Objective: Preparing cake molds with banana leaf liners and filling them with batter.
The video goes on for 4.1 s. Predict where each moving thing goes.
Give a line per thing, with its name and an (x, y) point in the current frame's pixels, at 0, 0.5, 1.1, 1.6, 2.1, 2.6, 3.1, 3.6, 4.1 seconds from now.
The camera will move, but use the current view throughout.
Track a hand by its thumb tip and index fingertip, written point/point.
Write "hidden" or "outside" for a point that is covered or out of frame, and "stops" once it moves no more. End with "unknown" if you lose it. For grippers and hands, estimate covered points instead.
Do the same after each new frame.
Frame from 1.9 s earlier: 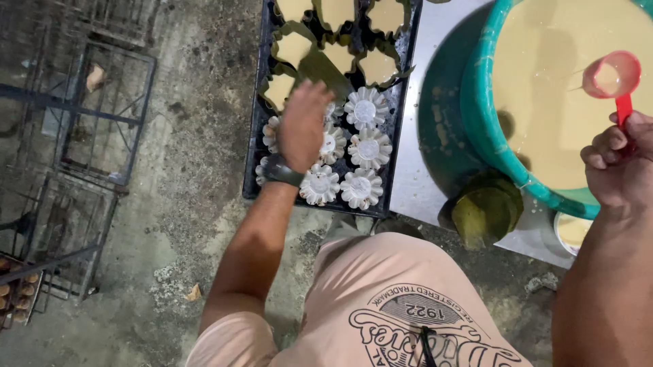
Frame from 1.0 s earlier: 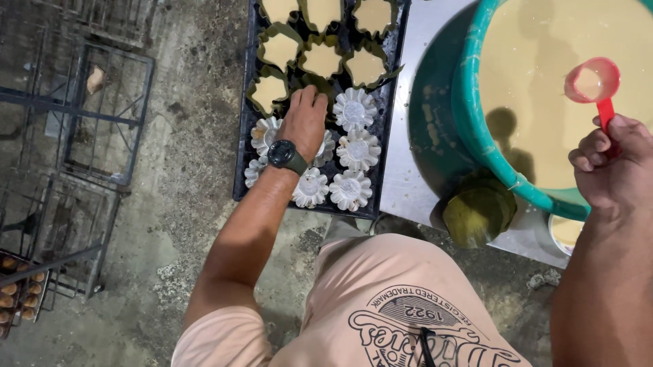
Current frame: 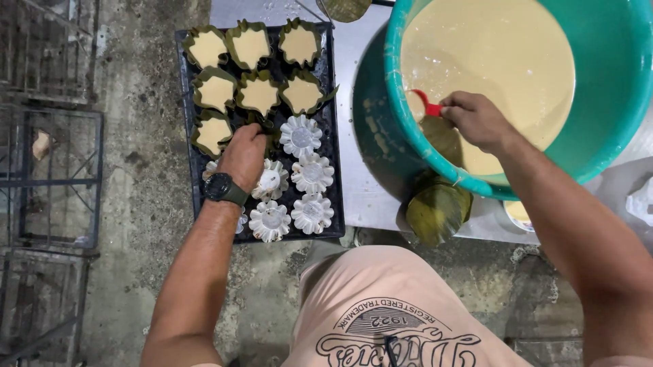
red plastic measuring scoop: (420, 105) (430, 80) (267, 106) (268, 80) (306, 60) (496, 69) (491, 70) (499, 60) (534, 35)
round banana leaf liner: (257, 128) (250, 129) (222, 120) stops
round banana leaf liner: hidden hidden hidden hidden hidden hidden (371, 151) (384, 159) (279, 103)
left hand: (258, 147)/(263, 138) (286, 141)/(268, 133) (293, 137)/(227, 93) (261, 168)/(173, 144) (268, 176)/(227, 157) (378, 210)/(375, 163) (373, 190)/(368, 169) (358, 167)/(356, 160) (261, 116)/(260, 96)
right hand: (445, 111)/(441, 113) (463, 99)/(455, 100) (314, 123)/(298, 110) (321, 104)/(303, 92) (344, 76)/(342, 86) (494, 46)/(505, 70) (494, 51)/(494, 65) (508, 55)/(507, 69) (557, 68)/(548, 82)

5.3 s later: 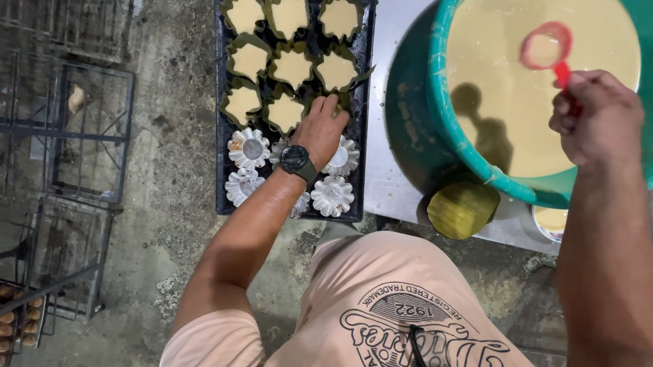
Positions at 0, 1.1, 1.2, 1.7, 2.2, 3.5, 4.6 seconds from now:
red plastic measuring scoop: (548, 50) (472, 79) (460, 75) (346, 91) (356, 59) hidden (579, 60)
round banana leaf liner: (332, 105) (339, 108) (336, 109) (321, 95) stops
round banana leaf liner: hidden hidden hidden hidden hidden (409, 137) (395, 139)
left hand: (332, 126)/(342, 115) (336, 125)/(329, 122) (346, 126)/(329, 117) (350, 127)/(306, 71) (317, 151)/(239, 110) (427, 186)/(414, 146) (366, 123)/(361, 123)
right hand: (579, 83)/(574, 87) (507, 97)/(498, 102) (496, 95)/(487, 98) (387, 118)/(376, 104) (407, 98)/(397, 76) unknown

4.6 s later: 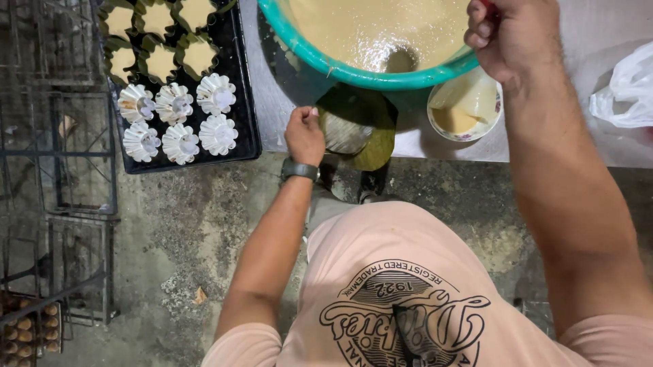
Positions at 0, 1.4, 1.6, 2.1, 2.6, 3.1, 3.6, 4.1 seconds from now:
red plastic measuring scoop: (488, 5) outside outside outside outside outside (390, 24) (421, 28)
round banana leaf liner: (349, 120) (176, 143) (85, 146) (143, 141) (173, 131) (183, 132) (191, 133) (207, 139)
left hand: (315, 109)/(313, 110) (201, 137)/(197, 135) (152, 140)/(148, 131) (250, 130)/(236, 118) (237, 137)/(238, 117) (229, 142)/(236, 132) (216, 152)/(228, 138) (235, 146)/(236, 142)
right hand: outside outside outside outside (564, 6)/(553, 12) (492, 16)/(492, 14) (427, 37)/(413, 18) (457, 40)/(449, 40)

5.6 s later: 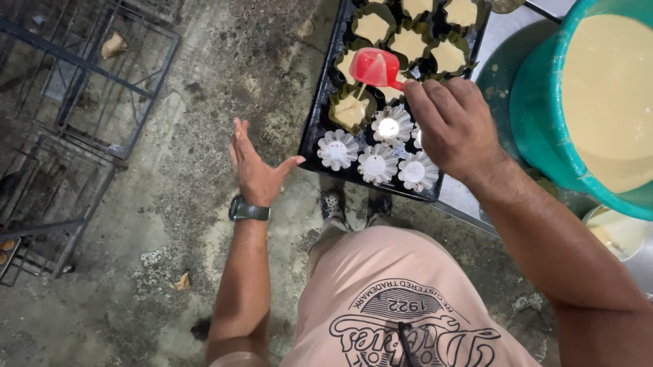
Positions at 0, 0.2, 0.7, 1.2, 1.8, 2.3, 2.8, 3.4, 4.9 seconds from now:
red plastic measuring scoop: (377, 69) (375, 71) (386, 64) (497, 99) outside (649, 143) outside outside (652, 133)
round banana leaf liner: hidden hidden hidden (555, 213) (545, 211) (528, 202) (504, 216) (478, 154) (469, 182)
left hand: (305, 162)/(233, 119) (299, 165)/(226, 125) (326, 165)/(284, 130) (463, 222)/(464, 186) (443, 180)/(435, 148) (433, 175)/(428, 167) (401, 165)/(406, 159) (371, 144)/(375, 122) (382, 172)/(398, 157)
right hand: (426, 100)/(409, 82) (418, 99)/(404, 84) (417, 89)/(411, 93) outside outside outside outside outside outside/(652, 180)

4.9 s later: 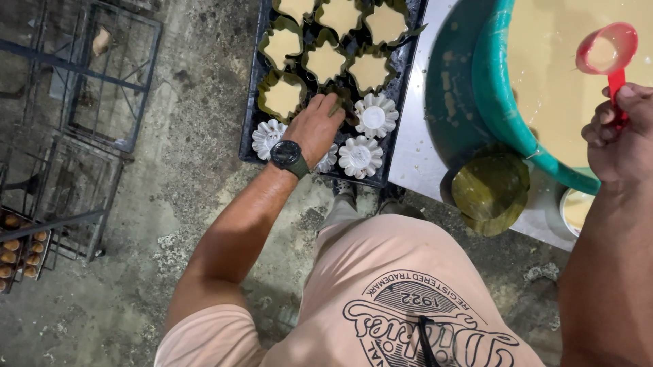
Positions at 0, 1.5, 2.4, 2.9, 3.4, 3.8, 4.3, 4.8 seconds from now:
red plastic measuring scoop: (608, 54) (527, 70) (345, 89) (349, 77) (384, 38) (617, 55) (573, 43) (573, 39)
round banana leaf liner: (335, 102) (338, 107) (323, 69) stops
round banana leaf liner: hidden hidden hidden hidden hidden (431, 144) (419, 135) (421, 133)
left hand: (325, 126)/(339, 111) (336, 129)/(327, 122) (356, 127)/(315, 79) (337, 142)/(273, 89) (333, 129)/(302, 103) (432, 180)/(424, 142) (430, 166)/(423, 135) (419, 154)/(420, 143)
right hand: (627, 101)/(613, 108) (558, 96)/(549, 97) (378, 113)/(373, 102) (385, 100)/(382, 90) (422, 63)/(420, 72) (635, 35)/(630, 45) (612, 56)/(608, 61) (614, 50)/(610, 56)

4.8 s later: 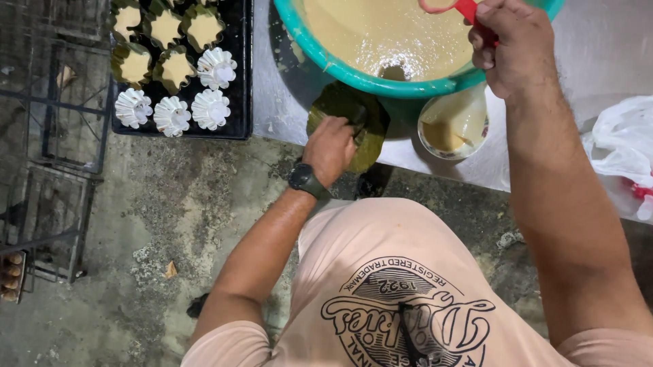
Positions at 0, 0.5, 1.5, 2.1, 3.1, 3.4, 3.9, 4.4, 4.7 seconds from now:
red plastic measuring scoop: (447, 5) outside (473, 4) (461, 12) (441, 21) (454, 26) (461, 28) (453, 27) (455, 27)
round banana leaf liner: (347, 120) (233, 92) (280, 97) (271, 101) (347, 126) stops
left hand: (350, 141)/(349, 131) (216, 103)/(210, 91) (282, 109)/(281, 96) (291, 125)/(284, 108) (354, 155)/(348, 134) (351, 152)/(345, 134) (356, 146)/(349, 135) (371, 139)/(356, 125) (365, 137)/(356, 127)
right hand: (485, 8)/(483, 14) (510, 10)/(509, 17) (513, 35)/(511, 37) (502, 40)/(496, 43) (476, 28)/(476, 35) (478, 25)/(478, 31) (478, 24)/(478, 26) (475, 25)/(475, 29) (478, 28)/(465, 35)

